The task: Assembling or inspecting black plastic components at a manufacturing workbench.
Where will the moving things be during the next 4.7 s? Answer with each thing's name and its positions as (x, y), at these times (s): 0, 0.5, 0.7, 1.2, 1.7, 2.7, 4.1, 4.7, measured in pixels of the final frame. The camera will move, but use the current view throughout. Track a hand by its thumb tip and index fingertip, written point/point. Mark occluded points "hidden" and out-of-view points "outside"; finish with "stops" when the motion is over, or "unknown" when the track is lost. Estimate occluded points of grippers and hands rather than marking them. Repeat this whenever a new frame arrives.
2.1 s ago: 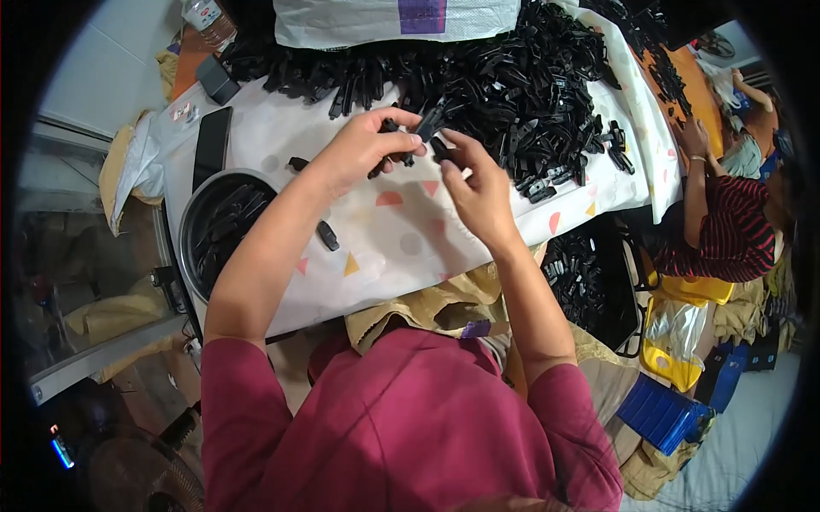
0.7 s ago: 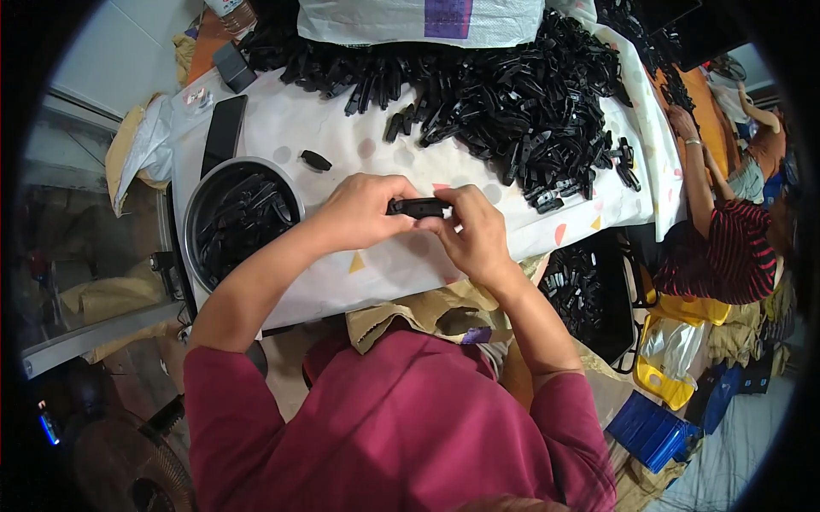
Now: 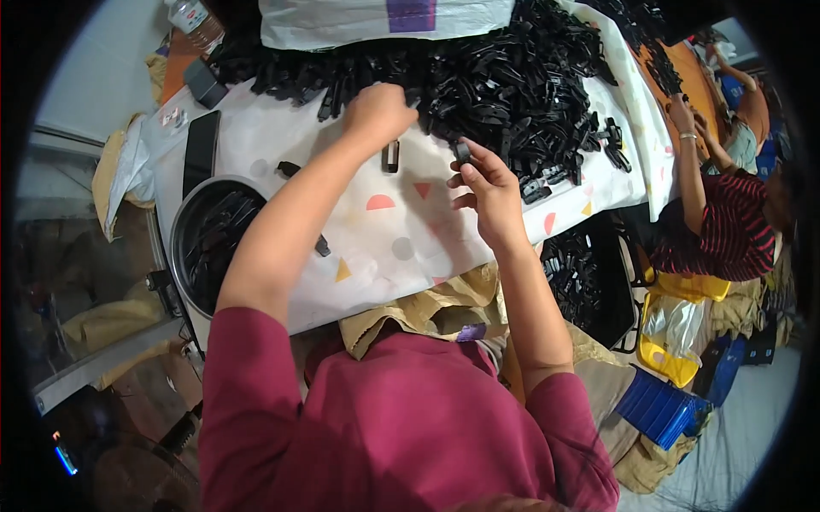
bunch of black plastic clips: hidden (380, 183) (369, 190) (336, 197) (243, 231) hidden hidden hidden
black plastic frame piece: (461, 152) (428, 174) (423, 193) (398, 212) hidden hidden hidden hidden
black plastic lever: (410, 97) (428, 154) (429, 171) (399, 194) hidden hidden hidden hidden
black plastic frame piece: (391, 156) (391, 156) (391, 156) (391, 156) (391, 156) (391, 156) (369, 145) (389, 176)
black plastic lever: hidden hidden hidden hidden hidden hidden (310, 104) (292, 130)
left hand: (404, 114)/(394, 110) (426, 195)/(426, 140) (422, 212)/(410, 170) (387, 227)/(385, 169) (257, 237)/(229, 206) (342, 95)/(334, 92) (315, 109)/(316, 106) (303, 125)/(301, 125)
right hand: (459, 165)/(459, 144) (440, 194)/(446, 163) (435, 212)/(437, 183) (405, 226)/(429, 205) (454, 162)/(462, 146) (445, 160)/(445, 138) (370, 159)/(371, 138) (398, 149)/(393, 126)

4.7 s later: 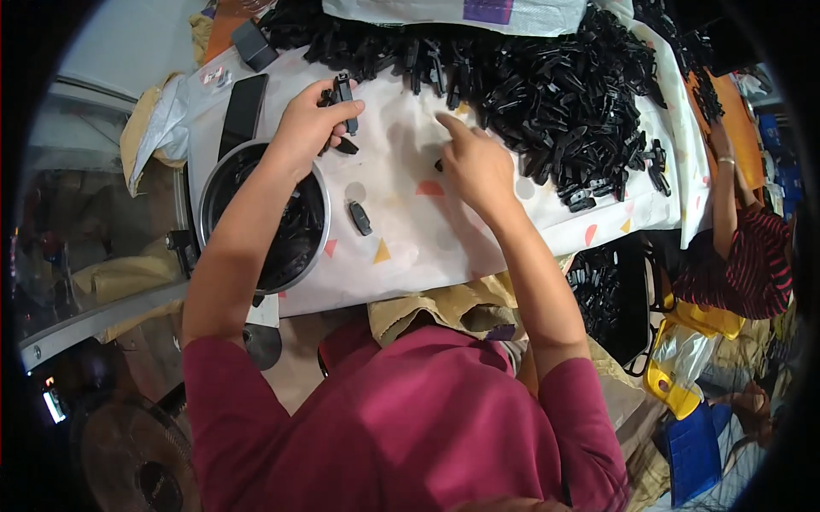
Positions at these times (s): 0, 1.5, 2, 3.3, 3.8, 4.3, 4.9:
black plastic frame piece: (441, 164) (444, 168) (424, 198) hidden hidden hidden hidden
black plastic lever: (346, 102) (443, 145) (432, 176) hidden hidden hidden hidden
black plastic frame piece: hidden hidden hidden (446, 154) (659, 173) hidden hidden
black plastic lever: hidden hidden hidden hidden (400, 133) (439, 157) (404, 186)
left hand: (359, 99)/(356, 98) (405, 166)/(421, 142) (392, 198)/(406, 166) (440, 76)/(450, 71) (408, 133)/(399, 128) (445, 151)/(438, 152) (405, 180)/(405, 180)
right hand: (452, 137)/(449, 113) (454, 186)/(468, 173) (445, 208)/(459, 199) (499, 171)/(498, 154) (650, 164)/(655, 167) (573, 78)/(588, 64) (502, 158)/(512, 134)

